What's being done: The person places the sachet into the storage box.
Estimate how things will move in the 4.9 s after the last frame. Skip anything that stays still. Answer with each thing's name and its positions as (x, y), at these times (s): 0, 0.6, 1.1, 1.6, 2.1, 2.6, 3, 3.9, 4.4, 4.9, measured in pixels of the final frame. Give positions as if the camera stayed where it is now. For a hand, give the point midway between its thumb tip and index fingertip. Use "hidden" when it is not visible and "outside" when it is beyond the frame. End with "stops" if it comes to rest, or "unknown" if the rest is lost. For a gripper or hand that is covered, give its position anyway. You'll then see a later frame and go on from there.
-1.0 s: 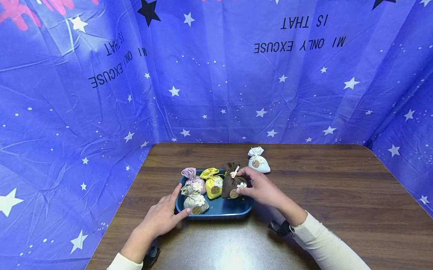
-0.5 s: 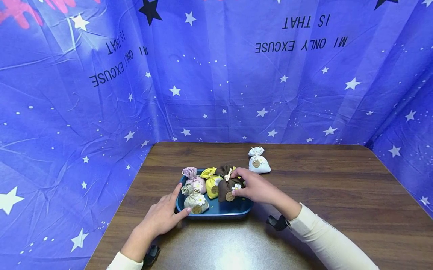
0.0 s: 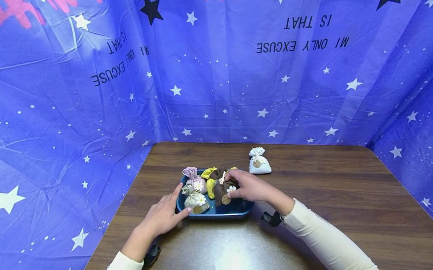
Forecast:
brown fabric sachet: (224, 190) (220, 192) (215, 194) (212, 198) (214, 201) (215, 202) stops
right hand: (227, 191) (222, 192) (218, 194) (215, 198) (217, 199) (221, 198) (231, 183) (264, 157) (263, 157) (260, 159)

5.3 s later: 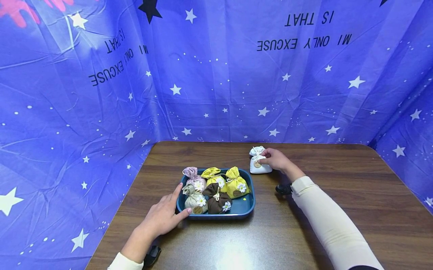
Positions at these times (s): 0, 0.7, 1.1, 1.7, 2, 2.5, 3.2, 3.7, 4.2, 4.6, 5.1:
white fabric sachet: (260, 163) (260, 163) (261, 162) (262, 162) (262, 161) (260, 163) (255, 170) (248, 179) (242, 185) (237, 189) (233, 193)
right hand: (260, 160) (262, 160) (263, 159) (265, 158) (264, 158) (262, 159) (256, 166) (248, 174) (242, 180) (237, 184) (233, 189)

